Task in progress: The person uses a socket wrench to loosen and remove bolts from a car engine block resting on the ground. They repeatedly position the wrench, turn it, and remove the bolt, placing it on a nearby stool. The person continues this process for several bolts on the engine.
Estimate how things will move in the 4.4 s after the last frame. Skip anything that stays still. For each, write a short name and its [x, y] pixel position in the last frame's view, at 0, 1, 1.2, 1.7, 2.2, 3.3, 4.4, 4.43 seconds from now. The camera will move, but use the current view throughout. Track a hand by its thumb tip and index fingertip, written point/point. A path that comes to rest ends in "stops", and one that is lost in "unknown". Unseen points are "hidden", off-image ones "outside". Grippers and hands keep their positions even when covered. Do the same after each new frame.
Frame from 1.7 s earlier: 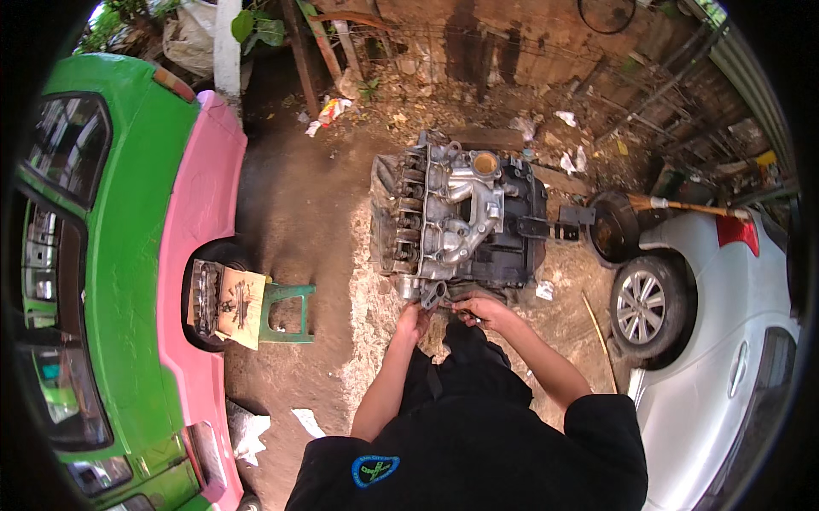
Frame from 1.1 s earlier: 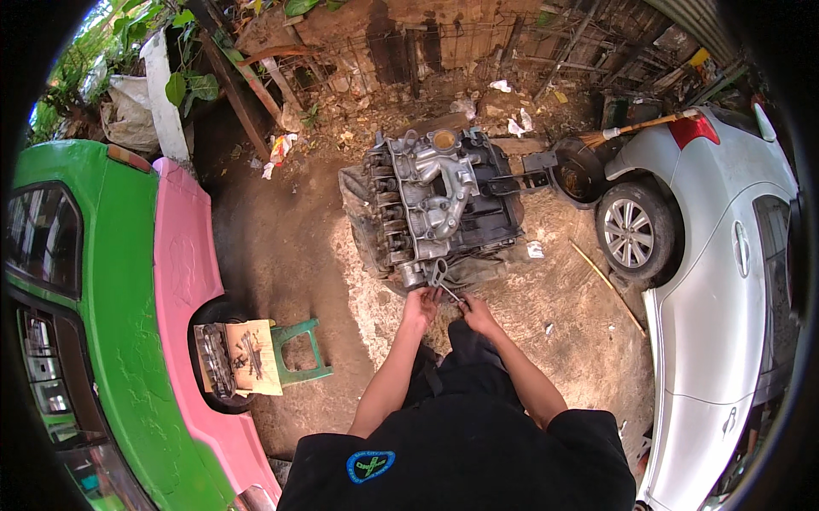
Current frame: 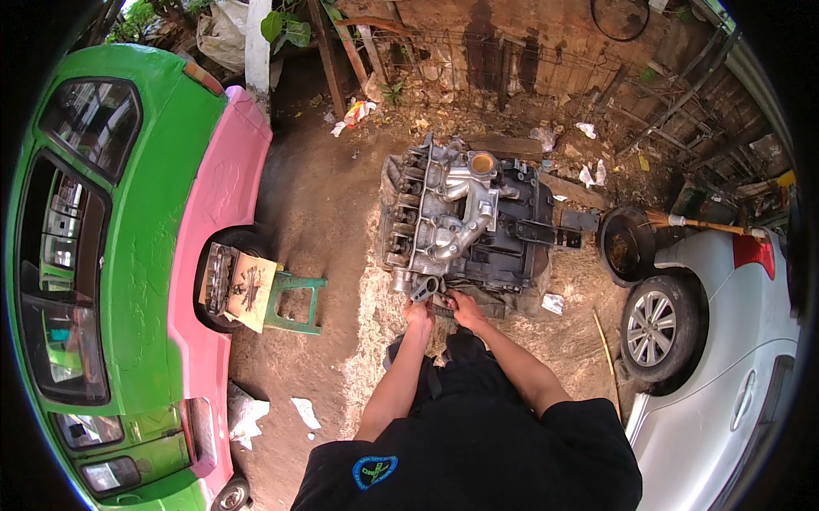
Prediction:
silver metal wrench: [443, 296] [445, 302] [447, 301] [451, 298] [445, 293] [413, 320] [422, 288] [421, 289]
left hand: [423, 292]/[416, 284] [426, 295]/[418, 288] [425, 293]/[418, 286] [425, 295]/[420, 288] [388, 299]/[395, 290] [403, 299]/[427, 272] [400, 298]/[414, 276] [400, 298]/[414, 276]
right hand: [453, 302]/[446, 294] [452, 304]/[448, 296] [451, 299]/[448, 292] [453, 296]/[455, 292] [457, 303]/[458, 301] [429, 308]/[423, 305] [418, 284]/[417, 281] [418, 283]/[417, 281]

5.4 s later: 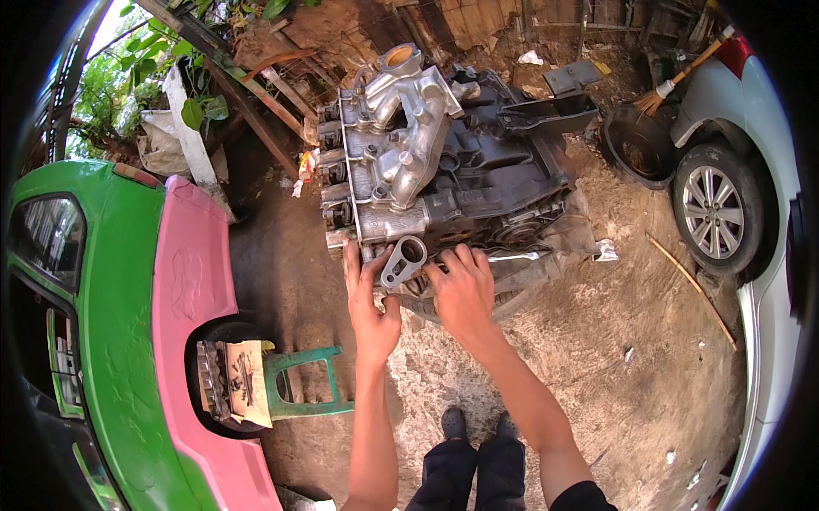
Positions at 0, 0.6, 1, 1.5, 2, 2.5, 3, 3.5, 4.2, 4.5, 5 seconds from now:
silver metal wrench: [493, 258] [414, 290] [448, 280] [497, 267] [415, 281] [490, 277] [420, 279] [415, 283] [488, 279] [435, 268] [413, 281]
right hand: [441, 285]/[429, 261] [411, 279]/[406, 277] [405, 276]/[400, 268] [460, 289]/[449, 266] [409, 275]/[403, 274] [443, 293]/[430, 270] [418, 280]/[413, 277] [408, 279]/[406, 273] [439, 293]/[433, 265] [438, 274]/[436, 263] [409, 276]/[405, 264]

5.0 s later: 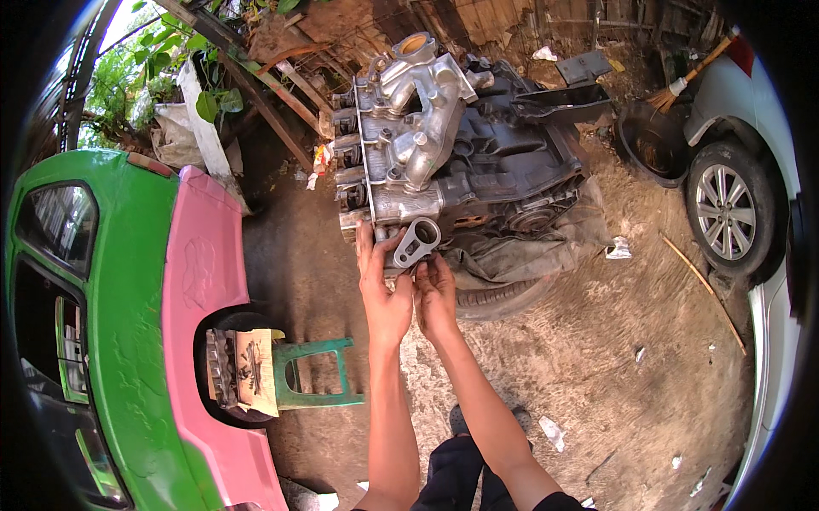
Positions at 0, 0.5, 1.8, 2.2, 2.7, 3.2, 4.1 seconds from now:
silver metal wrench: [426, 268] [441, 265] hidden hidden [508, 258] [433, 282] [507, 261]
right hand: [422, 263]/[419, 251] [451, 279]/[444, 254] [434, 261]/[418, 277] [424, 263]/[410, 272] [461, 261]/[475, 253] [436, 271]/[426, 271] [469, 266]/[472, 261]

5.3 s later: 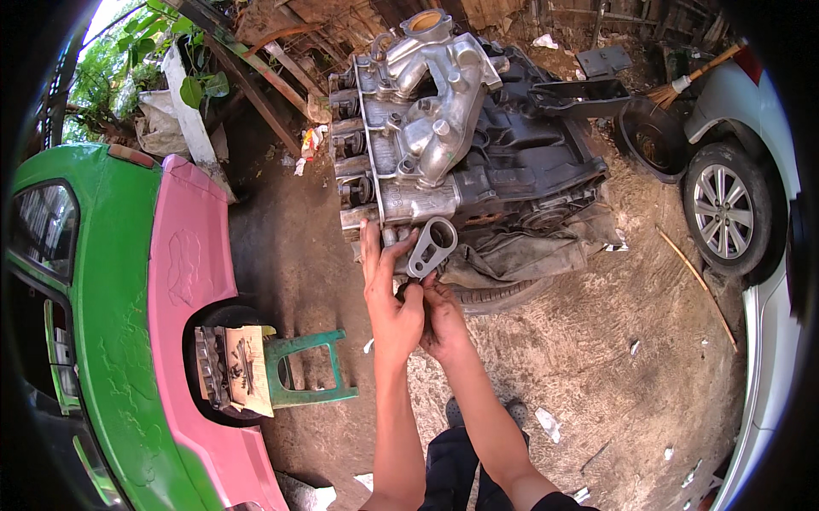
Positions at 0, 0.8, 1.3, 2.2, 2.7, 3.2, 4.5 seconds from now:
silver metal wrench: [429, 284] [522, 280] [462, 267] [504, 261] [529, 256] [425, 299] [450, 267]
left hand: [408, 286]/[409, 238] [401, 301]/[385, 267] [386, 283]/[397, 267] [399, 252]/[414, 227] [400, 254]/[406, 243] [397, 244]/[364, 215] [420, 263]/[418, 223]
right hand: [428, 275]/[412, 277] [499, 273]/[505, 270] [456, 264]/[459, 268] [435, 266]/[428, 264] [469, 275]/[465, 257] [438, 271]/[427, 270] [440, 264]/[439, 259]

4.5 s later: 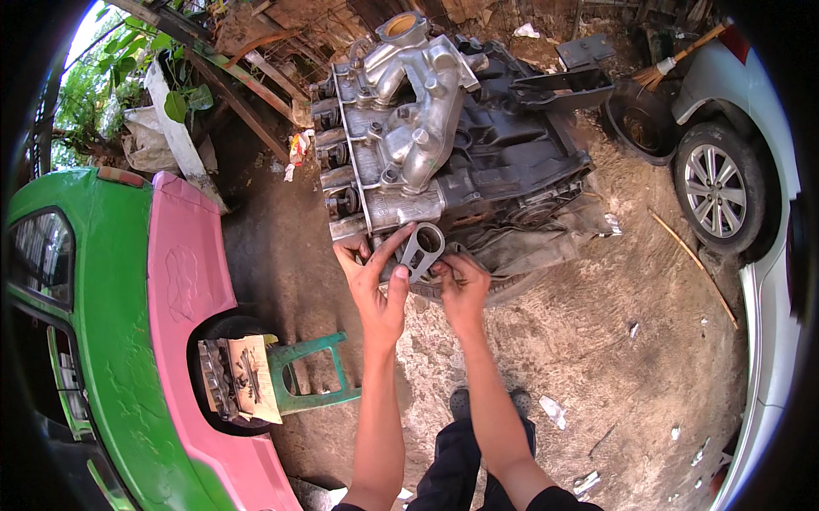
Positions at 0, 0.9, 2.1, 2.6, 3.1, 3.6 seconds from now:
silver metal wrench: [442, 267] hidden [461, 280] [475, 269] [478, 268] [467, 280]
left hand: [409, 270]/[406, 229] [396, 266]/[406, 230] [412, 261]/[408, 241] [454, 279]/[445, 276] [453, 276]/[439, 276] [450, 279]/[436, 276]
right hand: [431, 265]/[430, 260] [428, 261]/[419, 256] [457, 285]/[460, 283] [467, 270]/[468, 261] [478, 272]/[463, 262] [516, 195]/[502, 197]

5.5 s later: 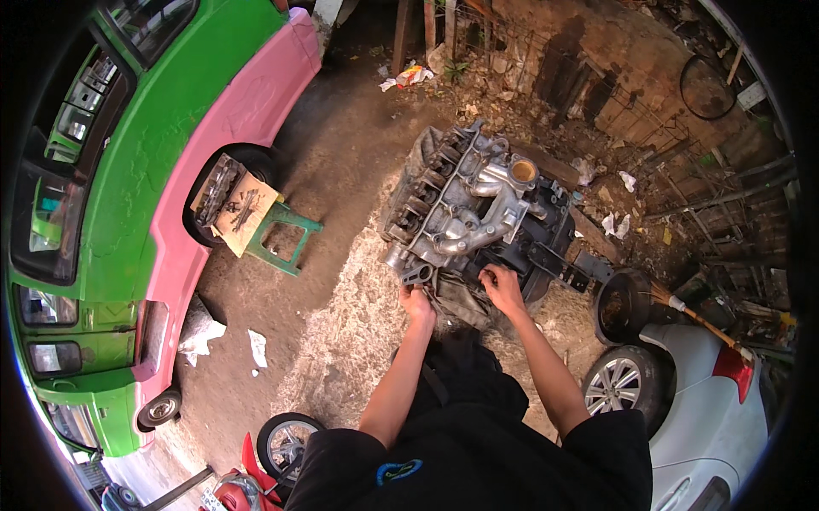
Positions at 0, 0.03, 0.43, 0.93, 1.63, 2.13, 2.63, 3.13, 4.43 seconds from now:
silver metal wrench: [426, 293] [426, 293] [427, 303] [428, 315] [429, 287] hidden hidden hidden hidden
left hand: [420, 279]/[415, 273] [420, 279]/[415, 272] [419, 272]/[415, 269] [406, 266]/[411, 269] [413, 269]/[417, 270] [417, 277]/[416, 272] [414, 266]/[417, 274] [411, 264]/[412, 268] [415, 272]/[408, 269]
right hand: [485, 271]/[484, 273] [485, 271]/[484, 273] [483, 266]/[483, 267] [480, 266]/[480, 270] [480, 266]/[479, 270] [481, 265]/[482, 271] [474, 272]/[475, 269] [450, 271]/[450, 264] [451, 268]/[451, 265]

